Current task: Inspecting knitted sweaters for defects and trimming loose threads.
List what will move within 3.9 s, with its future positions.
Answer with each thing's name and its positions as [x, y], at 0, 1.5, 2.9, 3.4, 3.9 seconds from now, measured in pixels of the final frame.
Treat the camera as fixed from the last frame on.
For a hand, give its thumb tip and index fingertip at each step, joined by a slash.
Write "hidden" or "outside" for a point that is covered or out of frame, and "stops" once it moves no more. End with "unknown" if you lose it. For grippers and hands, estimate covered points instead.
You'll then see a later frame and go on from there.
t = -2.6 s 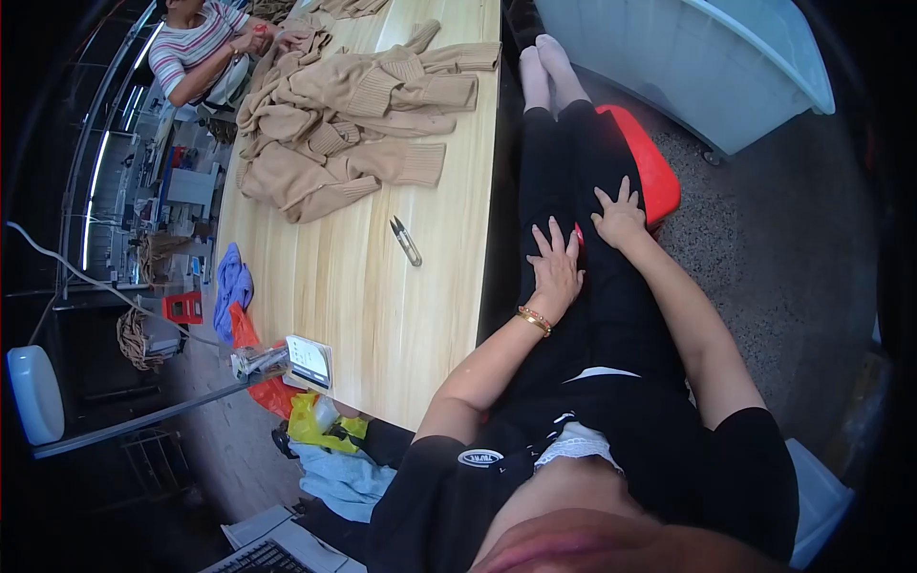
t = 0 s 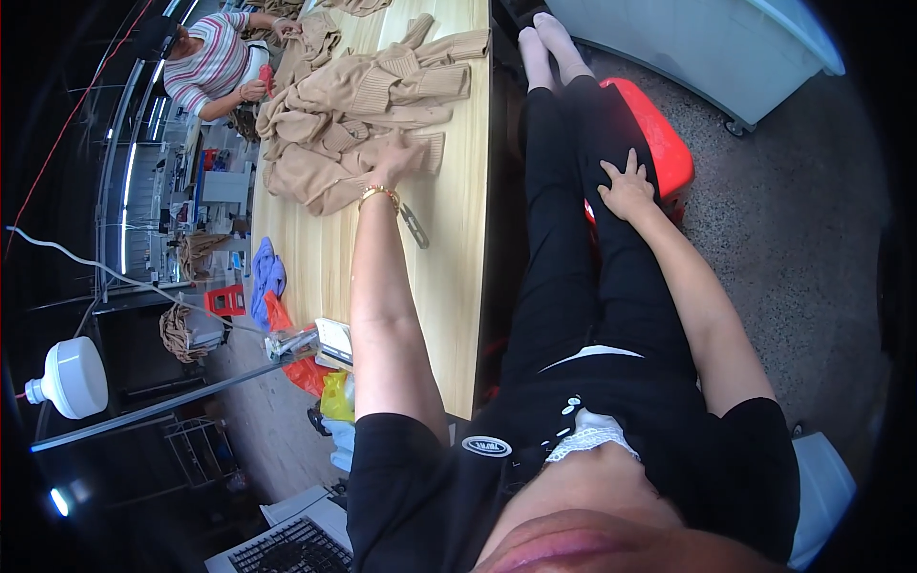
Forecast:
tan knitted cardigan: [308, 46] [308, 46] [523, 216] [541, 222] [632, 232]
left hand: [426, 142]/[397, 127] [328, 265]/[292, 266] [579, 272]/[599, 251] [577, 284]/[578, 277] [590, 216]/[597, 196]

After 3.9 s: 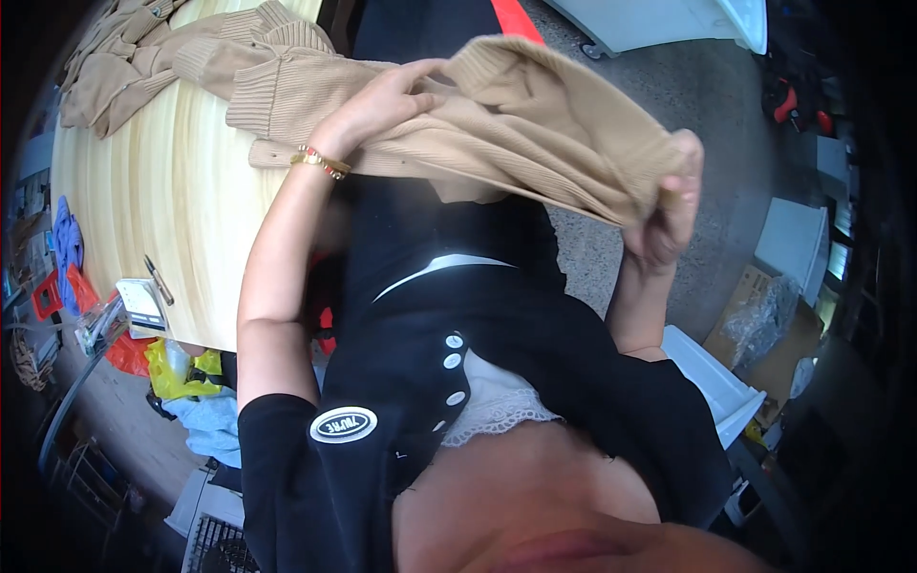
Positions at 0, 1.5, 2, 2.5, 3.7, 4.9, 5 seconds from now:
tan knitted cardigan: [480, 122] [584, 298] [566, 143] [479, 134] [439, 137] [432, 159] [432, 158]
left hand: [435, 99]/[445, 79] [587, 280]/[589, 284] [360, 77]/[341, 68] [307, 162]/[304, 161] [426, 167]/[398, 108] [391, 170]/[386, 143] [390, 168]/[389, 145]
right hand: [665, 174]/[667, 153] [816, 343]/[830, 313] [808, 208]/[812, 166] [675, 90]/[674, 68] [447, 147]/[428, 131] [428, 159]/[416, 136] [428, 156]/[418, 134]

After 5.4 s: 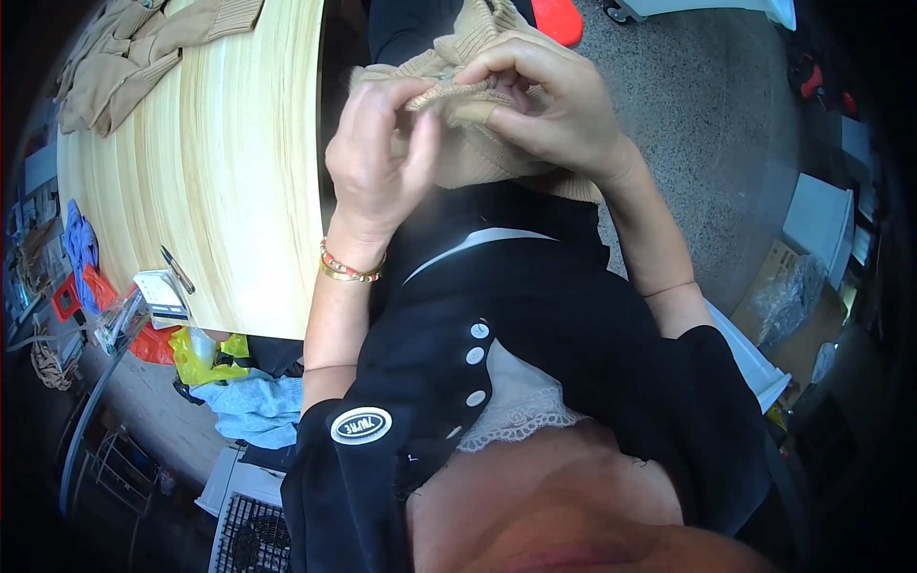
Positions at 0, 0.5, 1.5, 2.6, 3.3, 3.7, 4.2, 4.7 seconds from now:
tan knitted cardigan: [466, 117] [497, 108] [523, 95] [494, 107] [492, 122] [491, 119] [496, 114] [507, 101]
left hand: [432, 102]/[426, 82] [465, 69]/[451, 43] [513, 86]/[512, 64] [491, 114]/[469, 74] [489, 121]/[483, 83] [492, 122]/[490, 95] [482, 103]/[485, 85] [491, 88]/[495, 74]
right hand: [477, 109]/[464, 73] [549, 111]/[552, 85] [564, 168]/[538, 144] [524, 109]/[497, 93] [525, 106]/[491, 68] [529, 111]/[513, 83] [533, 101]/[517, 76] [541, 100]/[531, 69]

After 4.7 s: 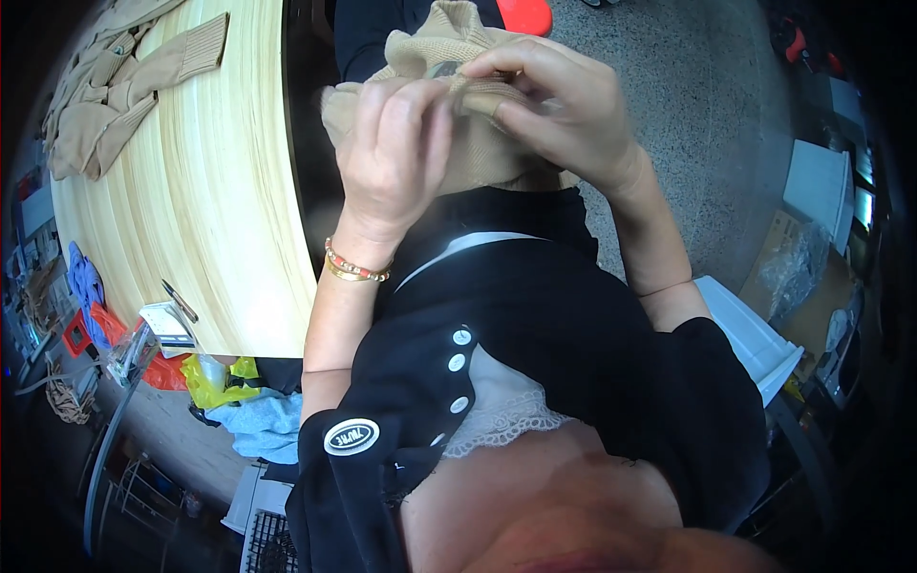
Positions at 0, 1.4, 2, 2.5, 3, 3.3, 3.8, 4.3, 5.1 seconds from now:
tan knitted cardigan: [461, 107] [541, 116] [484, 119] [467, 120] [456, 124] [454, 126] [455, 131] [456, 129] [469, 118]
left hand: [445, 97]/[443, 83] [382, 85]/[351, 65] [464, 114]/[453, 64] [490, 132]/[451, 73] [460, 123]/[435, 78] [461, 127]/[442, 81] [441, 133]/[436, 97] [459, 126]/[442, 106] [438, 99]/[441, 83]
right hand: [498, 101]/[480, 71] [761, 83]/[771, 65] [521, 127]/[498, 104] [505, 128]/[489, 95] [495, 111]/[471, 89] [497, 108]/[462, 76] [497, 115]/[470, 77] [503, 103]/[483, 80] [515, 109]/[500, 69]

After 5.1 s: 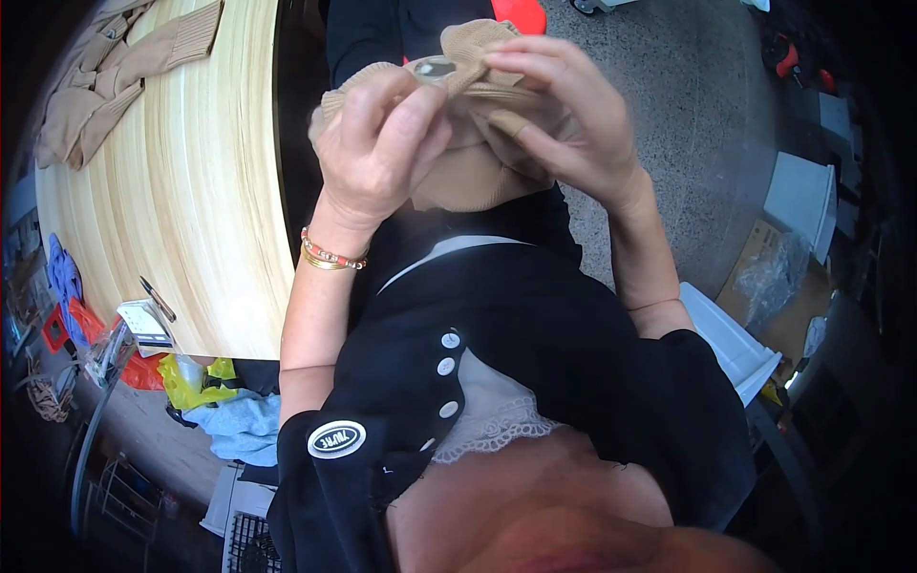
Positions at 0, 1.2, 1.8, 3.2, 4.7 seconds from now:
tan knitted cardigan: [466, 122] [496, 113] [488, 125] [447, 131] [437, 141]
left hand: [434, 101]/[440, 85] [420, 111]/[416, 102] [431, 112]/[435, 96] [442, 152]/[405, 105] [409, 145]/[399, 122]
right hand: [511, 116]/[501, 75] [655, 68]/[662, 42] [591, 141]/[586, 127] [476, 129]/[442, 115] [444, 133]/[444, 100]

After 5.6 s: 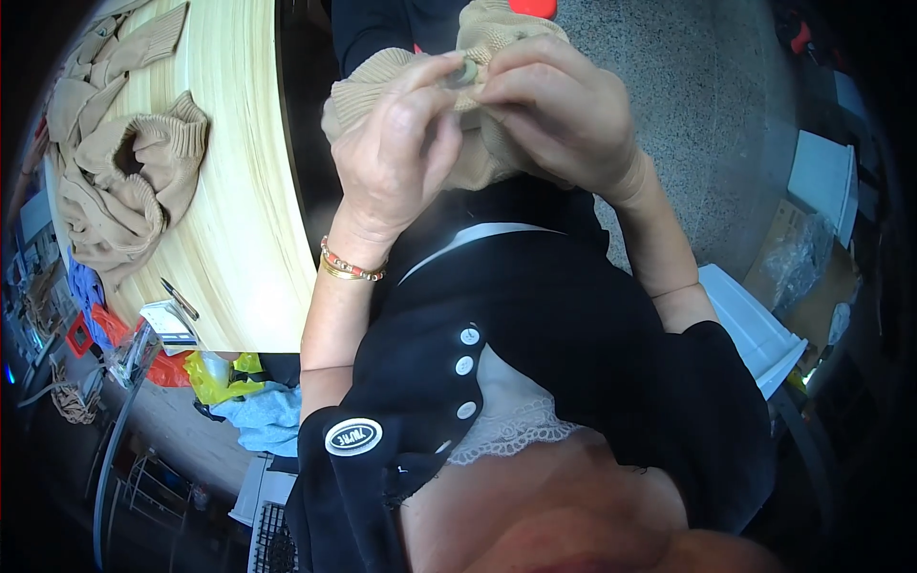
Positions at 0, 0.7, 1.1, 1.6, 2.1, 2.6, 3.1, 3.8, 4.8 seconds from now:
tan knitted cardigan: [466, 100] [481, 113] [508, 110] [501, 100] [473, 103] [462, 117] [457, 125] [458, 124] [471, 106]
left hand: [450, 105]/[444, 90] [412, 83]/[408, 77] [402, 79]/[392, 72] [457, 84]/[458, 70] [486, 131]/[450, 66] [449, 121]/[419, 73] [444, 117]/[422, 73] [436, 123]/[421, 87] [436, 79]/[433, 61]
right hand: [496, 103]/[493, 93] [573, 127]/[569, 103] [662, 76]/[656, 44] [529, 153]/[490, 125] [512, 132]/[498, 98] [473, 110]/[452, 84] [457, 97]/[414, 23] [468, 111]/[442, 65] [535, 101]/[518, 70]

